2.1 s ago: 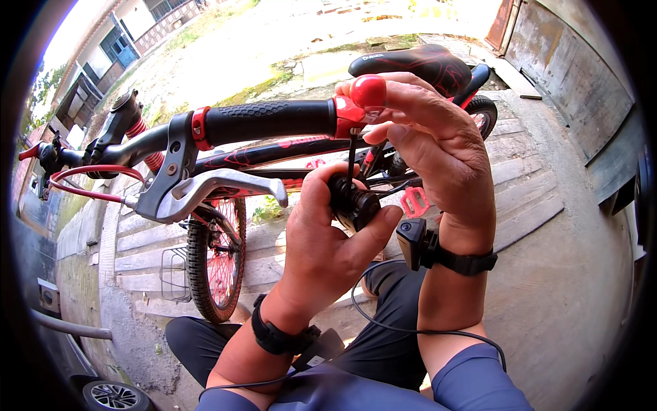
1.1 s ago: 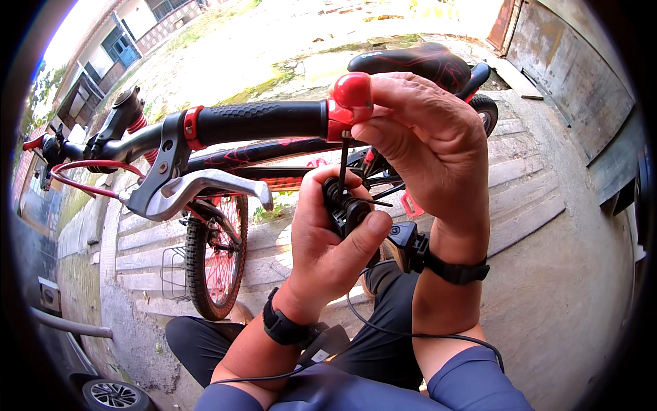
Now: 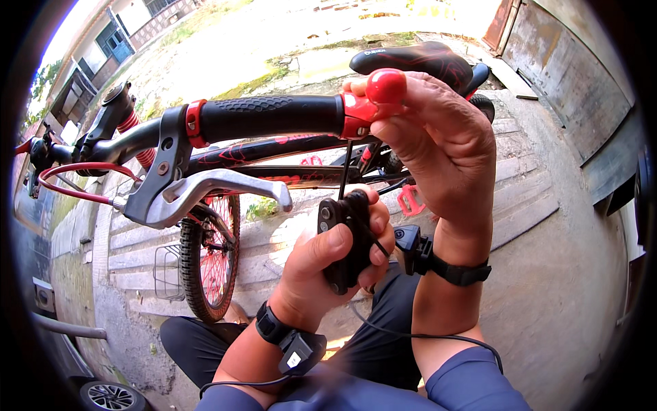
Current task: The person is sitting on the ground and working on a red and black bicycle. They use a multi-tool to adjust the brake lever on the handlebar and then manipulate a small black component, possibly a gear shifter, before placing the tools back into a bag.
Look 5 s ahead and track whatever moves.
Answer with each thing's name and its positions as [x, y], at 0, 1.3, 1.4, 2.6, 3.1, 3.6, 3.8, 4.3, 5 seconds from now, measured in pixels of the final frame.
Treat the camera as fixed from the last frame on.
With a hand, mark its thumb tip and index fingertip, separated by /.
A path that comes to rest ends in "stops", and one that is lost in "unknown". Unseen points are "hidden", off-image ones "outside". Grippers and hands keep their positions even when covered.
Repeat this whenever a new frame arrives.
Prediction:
black folding multi-tool: [344, 239] [355, 231] [357, 238] [341, 243] [338, 239] [335, 238] [337, 238] [336, 235] [325, 217]
red handlebar end horn: [374, 99] [369, 102] [369, 101] [367, 99] [359, 99] stops
left hand: [336, 230]/[377, 193] [379, 235]/[371, 179] [358, 241]/[383, 186] [282, 184]/[384, 182] [282, 181]/[377, 190] [280, 178]/[367, 187] [281, 211]/[334, 189] [361, 266]/[306, 222] [273, 222]/[328, 203]
right hand: [376, 131]/[369, 85] [374, 137]/[367, 86] [373, 137]/[366, 89] [370, 128]/[367, 86] [393, 219]/[332, 166] [379, 210]/[321, 182] [376, 215]/[327, 178] [377, 224]/[334, 177] [353, 215]/[308, 176]

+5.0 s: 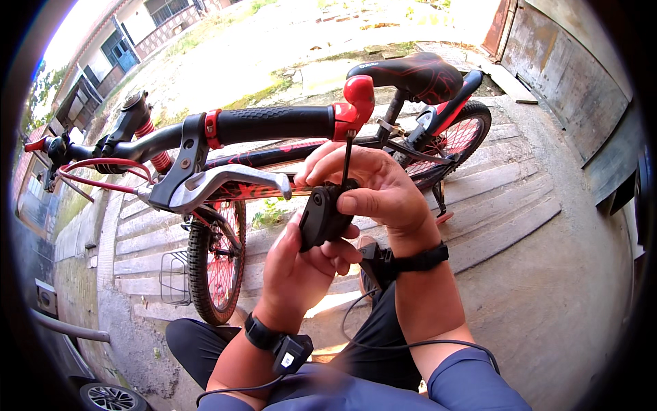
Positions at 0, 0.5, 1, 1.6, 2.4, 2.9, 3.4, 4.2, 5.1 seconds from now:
black folding multi-tool: [325, 214] [339, 213] [349, 211] [346, 233] [332, 215] [336, 217] [346, 227] [335, 232] [338, 223]
left hand: [279, 221]/[329, 204] [305, 212]/[361, 209] [378, 253]/[334, 208] [314, 251]/[375, 233] [292, 225]/[341, 212] [299, 232]/[355, 227] [314, 238]/[354, 219] [290, 227]/[354, 220] [308, 246]/[359, 223]
right hand: [348, 208]/[309, 176] [371, 225]/[308, 178] [339, 239]/[328, 176] [375, 217]/[330, 186] [323, 224]/[336, 183] [366, 207]/[329, 171] [367, 221]/[331, 173] [368, 213]/[317, 189] [344, 163]/[356, 95]

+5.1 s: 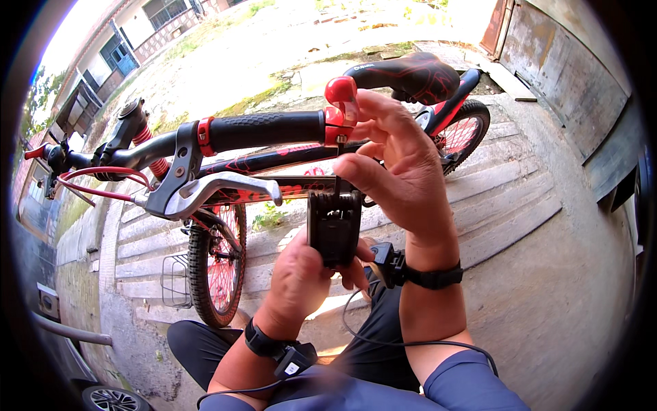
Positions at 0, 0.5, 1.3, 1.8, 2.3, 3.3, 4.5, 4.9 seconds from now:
black folding multi-tool: [334, 226] [342, 240] [298, 291] [282, 311] [290, 316] [234, 335] [175, 360] [199, 385]
red handlebar end horn: [341, 106] [346, 140] [506, 126] [460, 248] [418, 290] [356, 270] [236, 384] [236, 384]
left hand: [303, 250]/[355, 226] [313, 252]/[355, 237] [283, 287]/[301, 289] [269, 304]/[282, 314] [278, 308]/[287, 321] [236, 350]/[244, 325] [180, 362]/[181, 353] [204, 387]/[208, 380]
right hand: [336, 167]/[348, 98] [338, 156]/[340, 101] [521, 130]/[501, 115] [460, 247]/[457, 245] [420, 289]/[417, 289] [365, 284]/[350, 259] [225, 337]/[221, 329] [223, 342]/[222, 334]

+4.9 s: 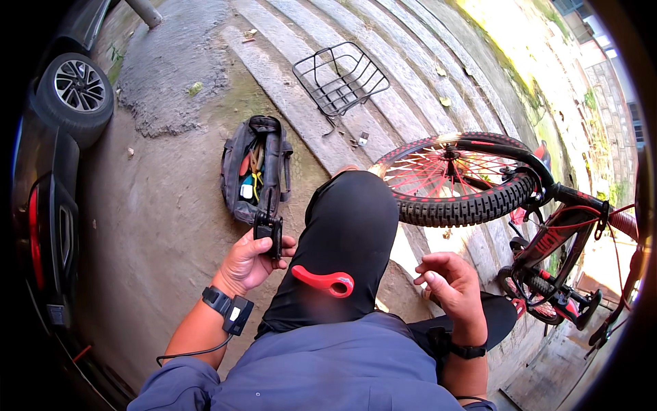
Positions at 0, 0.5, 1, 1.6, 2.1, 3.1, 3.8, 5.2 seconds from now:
black folding multi-tool: [268, 234] [271, 247] [264, 264] [277, 165] [297, 132] [316, 130] stops
red handlebar end horn: [323, 282] [300, 280] [266, 303] [292, 184] [314, 147] [347, 135] stops
black rubber handlebar grip: hidden hidden hidden hidden hidden hidden [598, 331] [586, 348]
red grip lock ring: [596, 195] [596, 195] [596, 195] [596, 195] [596, 195] [596, 195] [596, 195] [583, 319]
red and black bicycle: [549, 241] [549, 241] [549, 241] [549, 241] [549, 241] [549, 241] [539, 220] [537, 222]
left hand: [268, 240]/[277, 231] [275, 258]/[282, 238] [268, 284]/[269, 263] [287, 166]/[288, 168] [304, 133]/[307, 136] [316, 90]/[321, 83] [415, 295]/[419, 279] [412, 282]/[417, 264]
right hand: [425, 276]/[424, 260] [328, 288]/[324, 272] [333, 289]/[329, 278] [397, 282]/[397, 271] [404, 269]/[404, 259] [490, 295]/[492, 284] [588, 335]/[583, 316] [579, 345]/[579, 336]

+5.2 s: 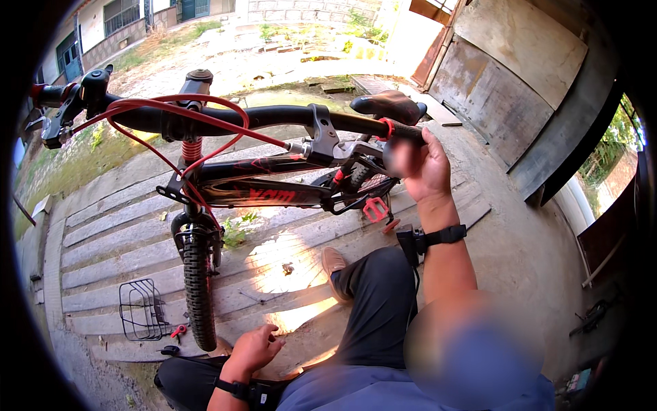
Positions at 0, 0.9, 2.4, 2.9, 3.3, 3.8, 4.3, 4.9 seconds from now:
black rubber handlebar grip: [410, 134] [434, 193] [358, 274] [350, 272] [353, 267] [399, 224] [281, 330] [178, 393]
red grip lock ring: [386, 128] hidden [347, 274] [345, 276] [348, 272] [384, 231] [272, 339] [181, 400]
left hand: [283, 343]/[273, 331] [283, 345]/[274, 332] [272, 357]/[268, 359] [274, 356]/[271, 356] [272, 358]/[270, 359] [292, 306]/[295, 300] [206, 363]/[235, 348] [167, 391]/[169, 381]
right hand: [426, 127]/[410, 131] [445, 187]/[436, 190] [354, 279]/[358, 274] [350, 276]/[352, 276] [350, 272]/[353, 271] [387, 235]/[384, 226] [243, 392]/[229, 393] [234, 374]/[206, 361]

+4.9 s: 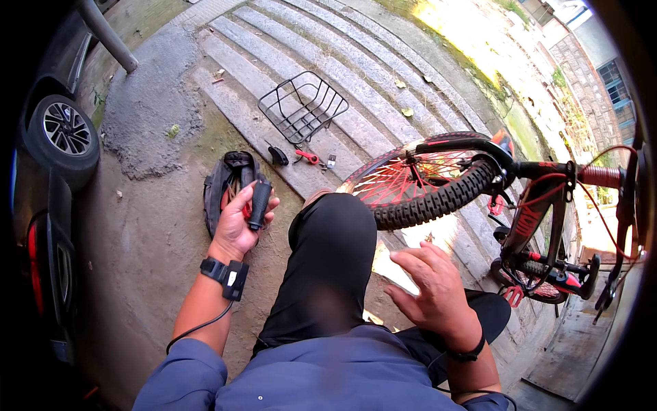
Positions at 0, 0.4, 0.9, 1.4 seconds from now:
black rubber handlebar grip: [259, 203] [287, 198] [299, 143] hidden
left hand: [249, 187]/[263, 182] [281, 186]/[288, 190] [283, 182]/[286, 184] [272, 199]/[274, 191]
right hand: [389, 290]/[394, 257] [408, 294]/[412, 274] [419, 297]/[424, 278] [471, 323]/[471, 314]

